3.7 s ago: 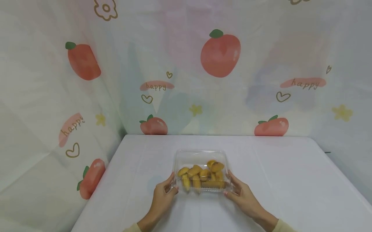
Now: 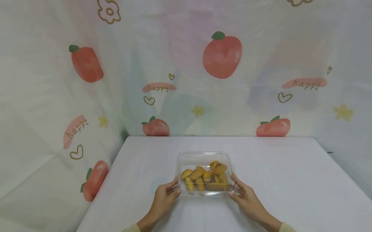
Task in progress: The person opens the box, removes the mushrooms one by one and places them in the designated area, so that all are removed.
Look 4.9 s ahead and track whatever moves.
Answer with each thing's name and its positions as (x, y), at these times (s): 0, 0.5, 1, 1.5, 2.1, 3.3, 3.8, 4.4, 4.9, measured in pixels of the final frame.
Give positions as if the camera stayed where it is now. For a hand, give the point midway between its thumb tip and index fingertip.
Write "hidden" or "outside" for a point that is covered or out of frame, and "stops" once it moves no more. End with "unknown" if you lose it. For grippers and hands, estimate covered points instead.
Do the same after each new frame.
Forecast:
left hand: (186, 184) (186, 184) (186, 184) (186, 184) (185, 182) (183, 160) (181, 152) (181, 149) (181, 143)
right hand: (236, 181) (236, 181) (236, 181) (240, 180) (241, 180) (240, 161) (238, 154) (237, 149) (235, 143)

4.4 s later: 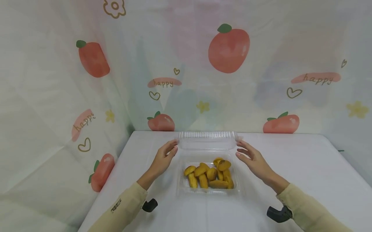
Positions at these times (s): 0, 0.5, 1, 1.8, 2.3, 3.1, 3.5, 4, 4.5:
left hand: (185, 144) (185, 139) (186, 135) (187, 134) (189, 138) (187, 144) (187, 154) (189, 168) (189, 172)
right hand: (242, 146) (240, 139) (238, 136) (236, 138) (234, 141) (235, 146) (235, 149) (232, 157) (231, 164)

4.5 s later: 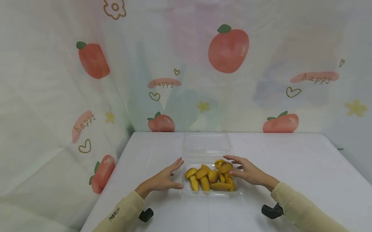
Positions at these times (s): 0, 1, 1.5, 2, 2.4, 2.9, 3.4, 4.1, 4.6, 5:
yellow mushroom: (227, 172) (227, 172) (227, 172) (227, 172) (228, 172) (229, 171) (230, 168) (235, 160) (243, 157) (250, 157)
right hand: (232, 164) (230, 164) (230, 165) (231, 166) (232, 166) (234, 163) (235, 159) (241, 153) (248, 150) (254, 150)

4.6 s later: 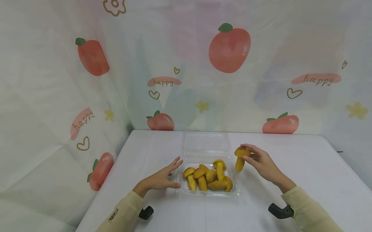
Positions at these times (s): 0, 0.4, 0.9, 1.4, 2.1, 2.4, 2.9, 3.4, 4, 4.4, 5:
yellow mushroom: (241, 158) (248, 158) (253, 159) (255, 160) (254, 161) (251, 162) stops
right hand: (247, 151) (253, 151) (259, 150) (261, 152) (259, 152) (256, 154) (260, 153) (258, 151) (243, 160) (233, 161) (215, 165)

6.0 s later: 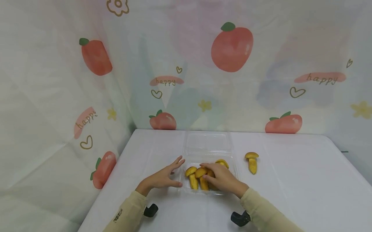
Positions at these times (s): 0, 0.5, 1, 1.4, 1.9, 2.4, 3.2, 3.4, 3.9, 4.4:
yellow mushroom: (203, 179) (203, 179) (206, 174) (212, 168) (223, 166) (238, 163) (260, 161) (264, 161) (270, 163) (267, 165)
right hand: (208, 170) (208, 171) (211, 166) (217, 162) (229, 159) (243, 156) (265, 154) (270, 154) (275, 156) (273, 156)

